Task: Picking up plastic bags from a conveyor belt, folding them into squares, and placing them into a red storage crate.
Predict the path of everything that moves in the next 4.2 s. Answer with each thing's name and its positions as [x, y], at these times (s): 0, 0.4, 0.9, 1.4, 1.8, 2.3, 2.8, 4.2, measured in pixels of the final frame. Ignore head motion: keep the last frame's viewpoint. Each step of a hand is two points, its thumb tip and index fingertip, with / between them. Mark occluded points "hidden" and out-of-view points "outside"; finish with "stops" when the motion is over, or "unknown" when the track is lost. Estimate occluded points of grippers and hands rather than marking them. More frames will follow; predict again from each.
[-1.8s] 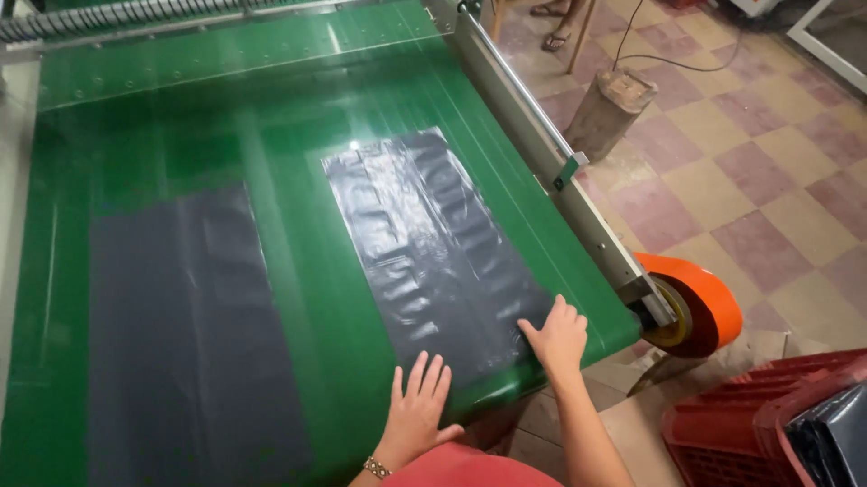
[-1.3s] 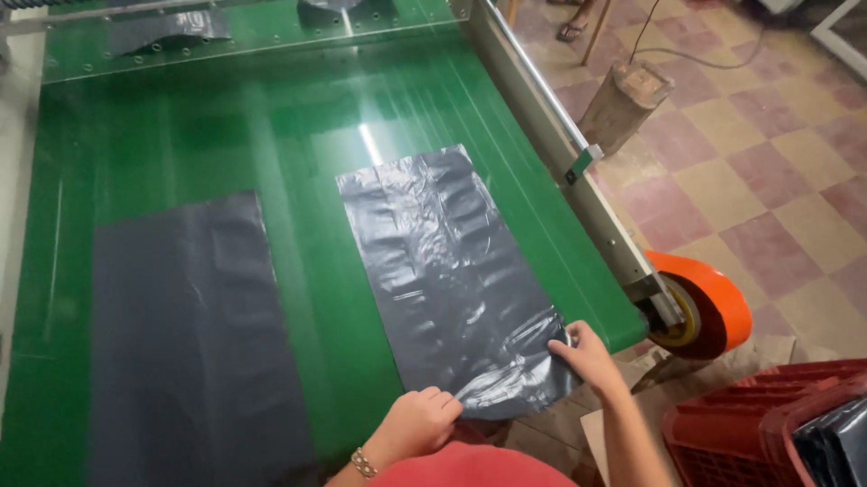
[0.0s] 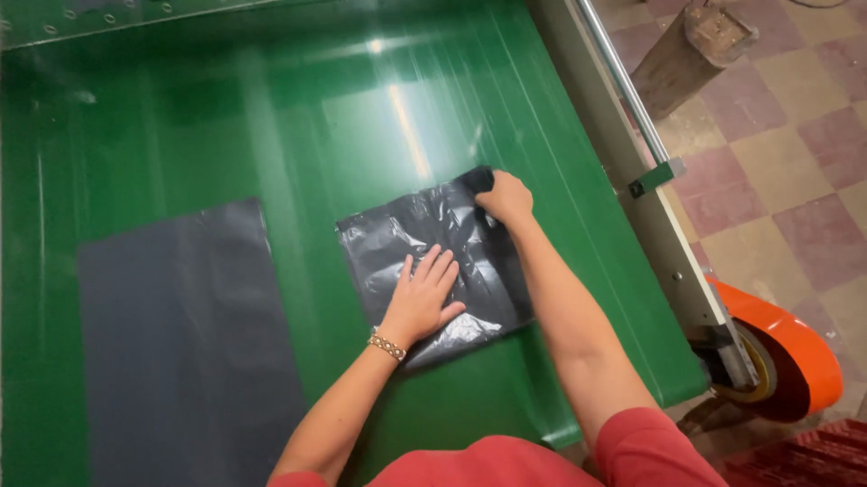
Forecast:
black plastic bag: [436, 268] [466, 326] [467, 336] [460, 328] [473, 321] [502, 332] [480, 335] [480, 335]
black plastic bag: [190, 352] [190, 352] [190, 352] [190, 352] [190, 352] [190, 352] [190, 352] [219, 308]
left hand: [465, 305]/[454, 263] [335, 293]/[394, 290] [377, 337]/[354, 309] [446, 327]/[415, 284] [433, 378]/[431, 382] [458, 308]/[448, 315] outside/[344, 443] [101, 274]/[86, 257]
right hand: [478, 199]/[489, 185] [538, 294]/[528, 287] [560, 302]/[536, 300] [458, 306]/[468, 260] [452, 383]/[436, 344] [515, 340]/[511, 340] [433, 455]/[429, 422] [241, 232]/[253, 220]

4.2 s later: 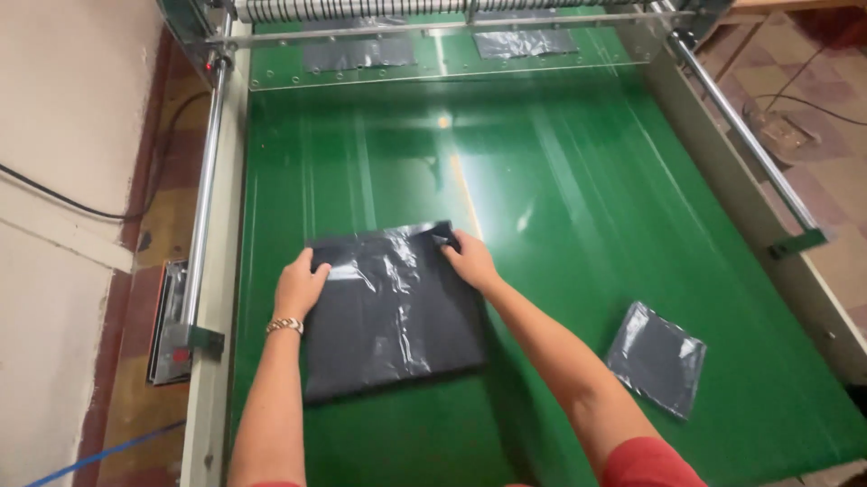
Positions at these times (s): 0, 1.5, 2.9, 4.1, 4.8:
black plastic bag: [393, 311] [382, 345] [472, 373] [675, 363] outside
left hand: [329, 265]/[313, 250] [336, 387]/[317, 358] [451, 364]/[435, 359] [654, 334]/[629, 322] outside
right hand: [444, 244]/[449, 236] [447, 354]/[445, 354] [491, 372]/[505, 356] [688, 367]/[725, 352] outside

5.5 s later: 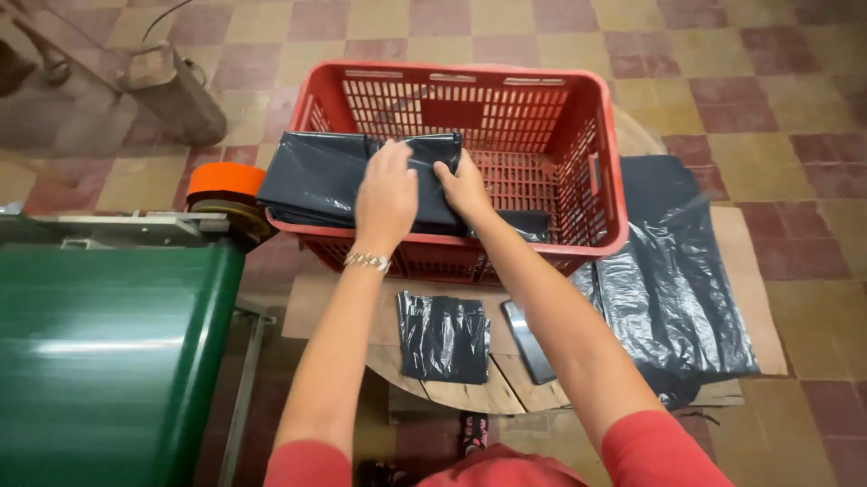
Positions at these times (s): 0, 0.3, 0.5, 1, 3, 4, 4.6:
black plastic bag: [420, 180] [423, 191] [422, 196] [401, 223] hidden hidden hidden
left hand: [410, 167]/[409, 150] [450, 185]/[430, 147] [457, 196]/[432, 154] [356, 258]/[347, 215] outside outside outside
right hand: [438, 160]/[444, 154] [459, 168]/[472, 149] [454, 177]/[466, 162] [458, 194]/[443, 182] outside outside outside

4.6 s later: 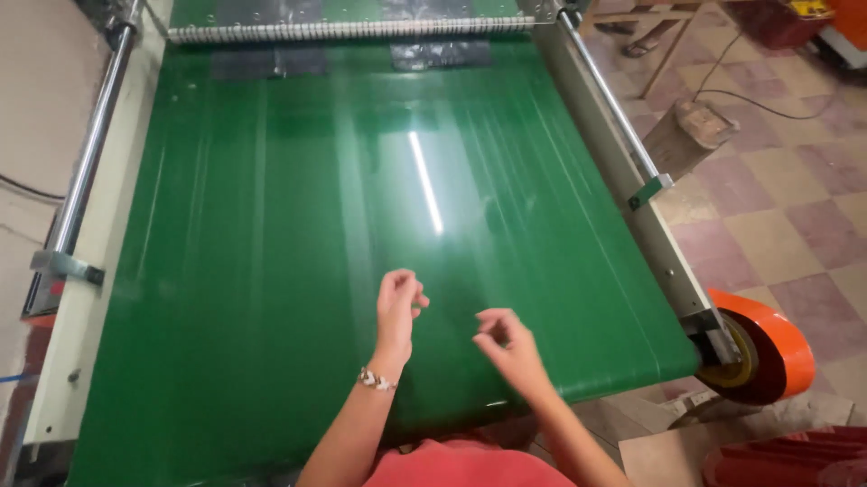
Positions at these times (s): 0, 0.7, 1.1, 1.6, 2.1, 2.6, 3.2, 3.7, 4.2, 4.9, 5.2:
black plastic bag: [439, 47] [439, 47] [496, 259] [505, 273] [481, 263] [466, 254] [473, 256] [477, 272] [469, 275] [508, 291] [503, 287]
left hand: [412, 279]/[411, 278] [493, 387]/[489, 350] [505, 420]/[509, 364] [486, 394]/[486, 402] [444, 273]/[441, 268] [414, 199]/[408, 196] [394, 214]/[442, 228] [421, 273]/[411, 250] [445, 326]/[434, 283] [483, 272]/[464, 283] [475, 279]/[459, 271]
right hand: [479, 337]/[480, 318] [573, 301]/[610, 292] [573, 330]/[609, 328] [585, 360]/[619, 356] [571, 252]/[571, 244] [499, 199]/[507, 174] [523, 212]/[523, 205] [522, 291]/[523, 269] [504, 266]/[527, 234] [525, 307]/[517, 305] [548, 317]/[546, 315]

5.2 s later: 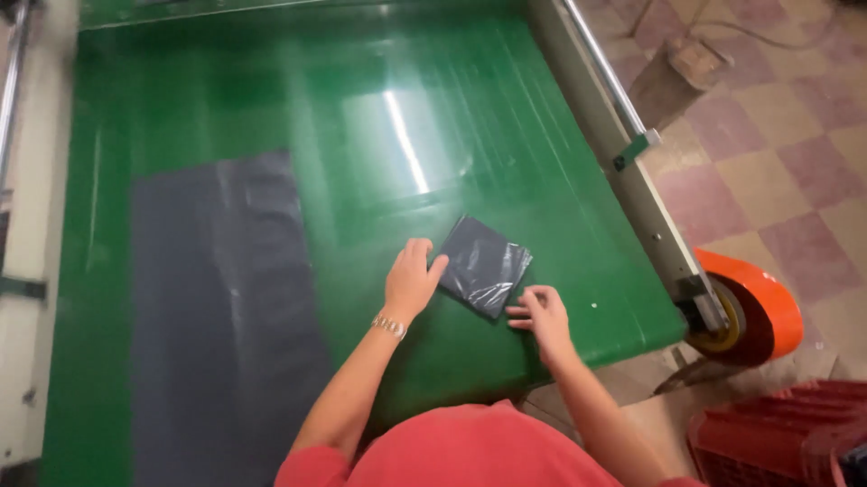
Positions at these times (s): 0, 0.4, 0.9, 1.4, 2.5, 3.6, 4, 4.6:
black plastic bag: [228, 325] [228, 325] [237, 314] [238, 309] [263, 269] [261, 273] [264, 276] [246, 308]
left hand: [446, 261]/[430, 254] [329, 465]/[307, 405] [214, 478]/[217, 459] outside/[150, 475] [131, 255]/[129, 262] [254, 322]/[232, 271] [140, 271]/[190, 257] [157, 347]/[119, 324]
right hand: [527, 293]/[526, 290] [339, 399]/[328, 365] [299, 473]/[283, 424] [290, 430]/[285, 426] [298, 223]/[315, 210] [273, 204]/[276, 165] [259, 210]/[255, 193] [288, 310]/[284, 312]

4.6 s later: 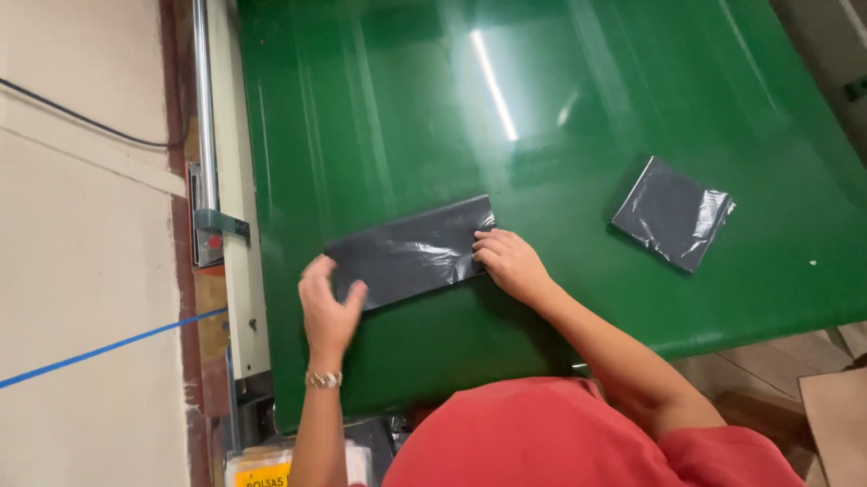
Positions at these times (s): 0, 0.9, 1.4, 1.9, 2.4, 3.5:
black plastic bag: [410, 253] [452, 260] [485, 264] [687, 197] [679, 219] outside
left hand: [361, 286]/[332, 263] [420, 255]/[406, 267] [461, 261]/[446, 259] [655, 174]/[634, 177] [674, 194]/[643, 171] outside
right hand: [480, 255]/[476, 258] [475, 272]/[471, 273] [515, 273]/[527, 260] [727, 204]/[762, 187] [708, 223]/[737, 200] outside

